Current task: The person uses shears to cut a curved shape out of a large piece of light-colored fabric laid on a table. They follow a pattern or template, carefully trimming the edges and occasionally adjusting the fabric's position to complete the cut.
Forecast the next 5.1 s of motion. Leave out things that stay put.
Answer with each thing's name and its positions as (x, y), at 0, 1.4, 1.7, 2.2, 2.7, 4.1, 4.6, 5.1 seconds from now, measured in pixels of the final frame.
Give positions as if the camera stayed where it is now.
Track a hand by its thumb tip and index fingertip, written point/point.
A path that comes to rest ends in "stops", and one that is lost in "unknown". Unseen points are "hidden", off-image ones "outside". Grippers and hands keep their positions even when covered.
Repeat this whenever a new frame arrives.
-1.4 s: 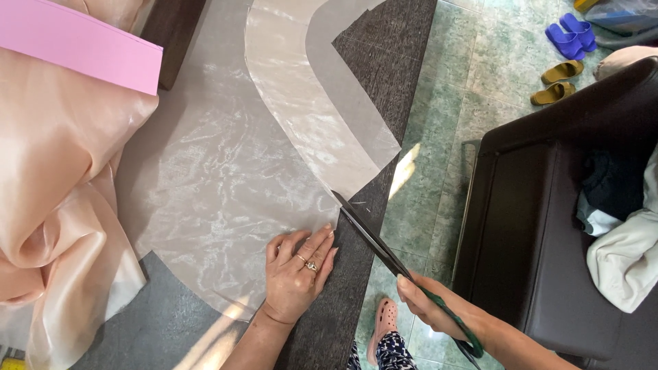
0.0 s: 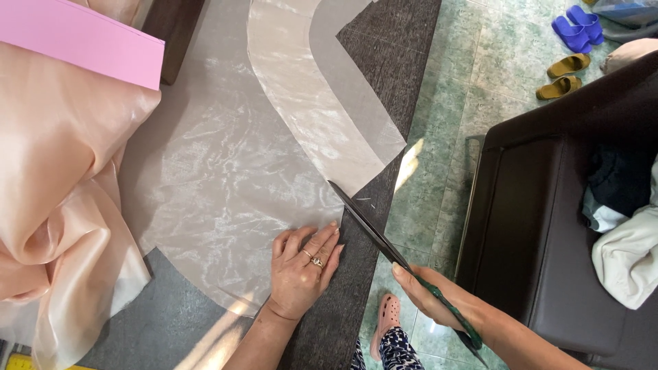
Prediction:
green-handled tailor's shears: (403, 266) (376, 231) (374, 228) (363, 215) (359, 208) (330, 178) (320, 169) (308, 159)
left hand: (340, 243)/(339, 231) (340, 246)/(338, 234) (340, 245)/(338, 235) (339, 246)/(338, 235) (339, 243)/(336, 232) (337, 245)/(335, 234) (336, 243)/(334, 234) (327, 245)/(323, 254)
right hand: (393, 263)/(394, 285) (364, 226)/(393, 256) (361, 221)/(391, 251) (348, 206)/(377, 236) (341, 199)/(372, 232) (312, 172)/(342, 205) (302, 162)/(333, 196) (290, 150)/(320, 187)

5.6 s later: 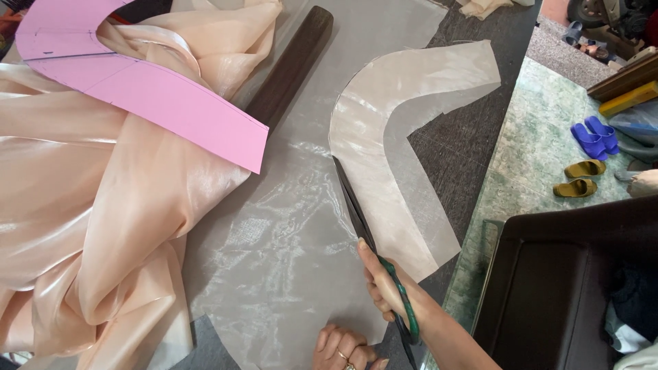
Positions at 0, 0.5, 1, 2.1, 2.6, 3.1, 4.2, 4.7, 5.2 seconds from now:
green-handled tailor's shears: (373, 250) (364, 249) (360, 235) (354, 229) (358, 240) (426, 229) (435, 31) outside outside
left hand: (380, 346)/(370, 359) (374, 346)/(366, 364) (330, 333)/(328, 356) unknown
right hand: (357, 237)/(379, 279) (349, 235)/(369, 276) (347, 218)/(360, 263) (344, 211)/(350, 256) (350, 216)/(351, 265) (420, 214)/(435, 261) (439, 44)/(454, 42) outside/(396, 2) outside

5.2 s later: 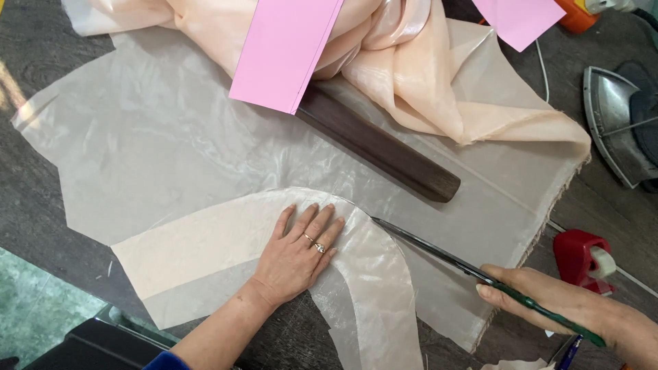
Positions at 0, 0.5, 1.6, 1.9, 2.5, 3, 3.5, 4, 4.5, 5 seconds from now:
green-handled tailor's shears: (481, 275) (469, 258) (411, 218) (410, 218) (401, 211) (397, 217) (400, 211) (390, 203) (387, 196) (379, 191)
right hand: (473, 289)/(469, 295) (460, 273)/(468, 288) (417, 235)/(434, 244) (416, 233)/(437, 240) (409, 227)/(427, 231) (406, 230)/(431, 238) (410, 222)/(420, 219) (401, 217)/(424, 221) (398, 211)/(425, 219) (389, 209)/(416, 213)

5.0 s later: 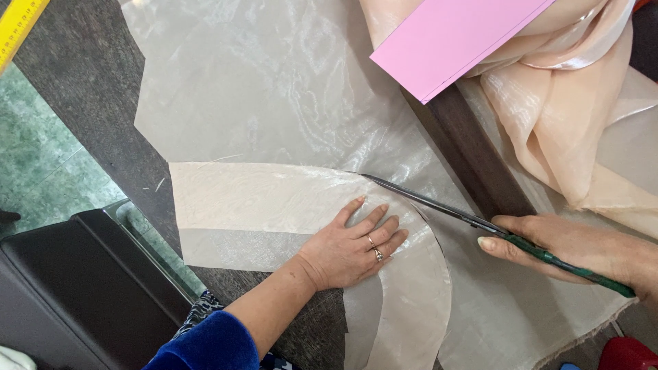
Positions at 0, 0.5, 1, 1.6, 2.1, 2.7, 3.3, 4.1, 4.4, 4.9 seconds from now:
green-handled tailor's shears: (496, 230) (521, 277) outside outside outside outside stops
curved cream fabric piece: (367, 223) (367, 223) (367, 223) (367, 223) (367, 223) (374, 222) (374, 222) (352, 247) (349, 246) (356, 245)
left hand: (389, 257)/(407, 231) (387, 257)/(405, 232) (368, 267)/(391, 239) (263, 196)/(280, 172) (180, 181)/(190, 161) (214, 273)/(225, 255) (241, 250)/(256, 222) (213, 210)/(222, 186) (289, 197)/(298, 189) (384, 190)/(384, 179)
right hand: (478, 247)/(501, 261) (488, 285)/(515, 296) outside outside unknown

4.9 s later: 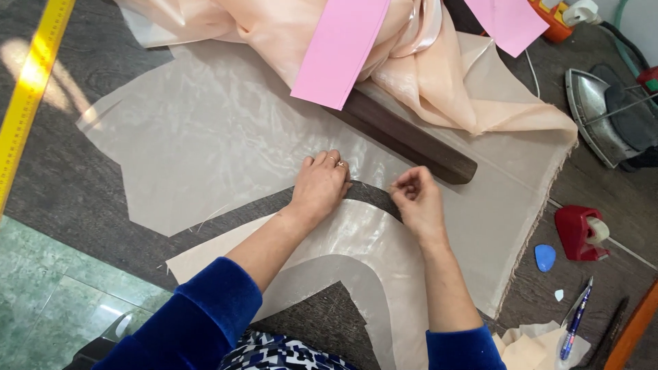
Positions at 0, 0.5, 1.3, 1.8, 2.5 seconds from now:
thin fabric sliver: hidden hidden (191, 229) (196, 237) (364, 189)
left hand: (346, 188)/(341, 181) (317, 182)/(310, 180) (191, 238)/(186, 231) (167, 236)/(164, 232) (163, 235)/(158, 233)
right hand: (393, 193)/(399, 182) (403, 191)/(409, 183) (206, 225)/(201, 217) (214, 234)/(200, 231) (377, 191)/(384, 193)

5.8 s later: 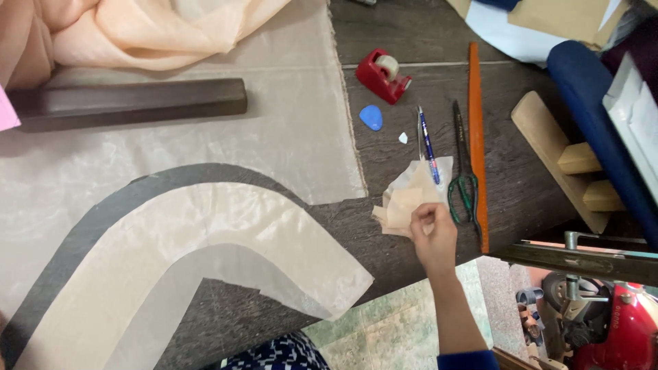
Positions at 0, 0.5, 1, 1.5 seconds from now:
bunch of peach fabric scraps: (409, 200) (426, 193) (437, 193) (225, 220)
right hand: (409, 221)/(418, 215) (402, 197)/(415, 190) (453, 170)/(453, 180) (265, 175)/(280, 195)

